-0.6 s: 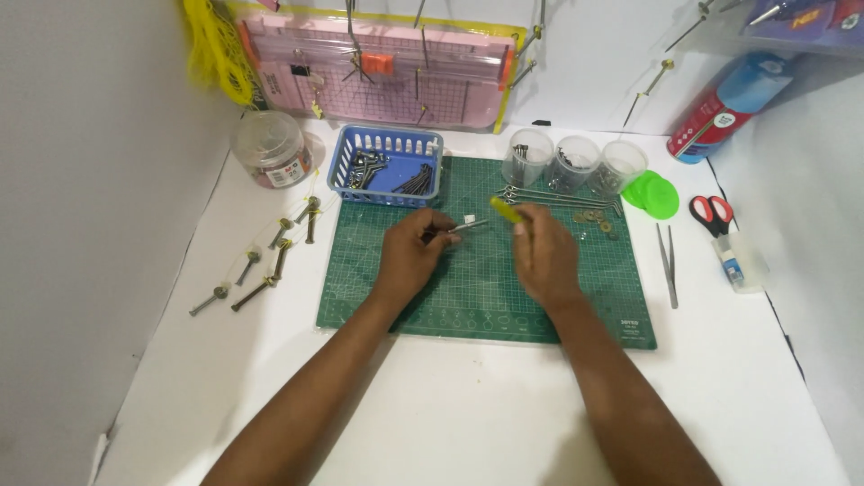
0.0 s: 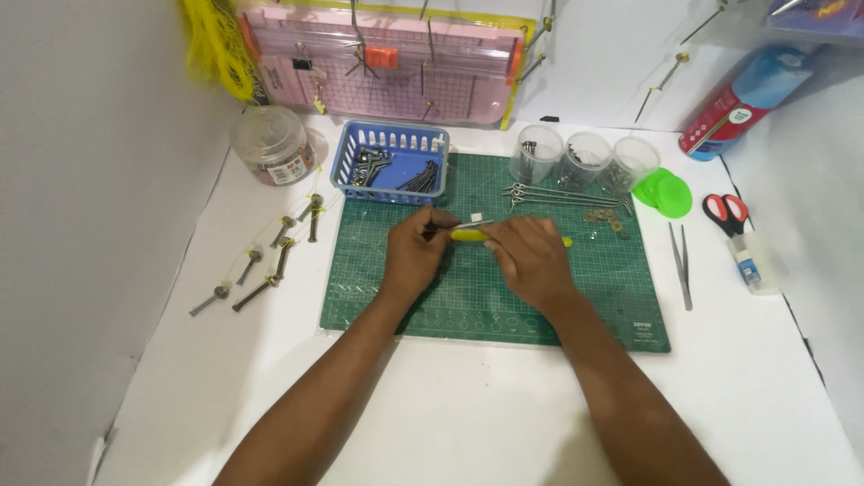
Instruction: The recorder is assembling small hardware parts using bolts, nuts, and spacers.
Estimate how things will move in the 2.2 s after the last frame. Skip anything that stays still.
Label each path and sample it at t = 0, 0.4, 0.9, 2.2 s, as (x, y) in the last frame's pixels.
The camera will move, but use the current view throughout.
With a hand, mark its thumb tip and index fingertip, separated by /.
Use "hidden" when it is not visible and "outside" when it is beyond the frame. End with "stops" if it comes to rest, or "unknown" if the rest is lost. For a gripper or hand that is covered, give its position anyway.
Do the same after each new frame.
yellow toothbrush: (508, 238) (522, 230) (540, 225) (538, 246)
left hand: (457, 234)/(455, 225) (459, 231)/(453, 226) (463, 232)/(454, 230) (475, 245)/(464, 236)
right hand: (499, 239)/(494, 226) (509, 234)/(504, 220) (529, 226)/(526, 213) (598, 221)/(599, 209)

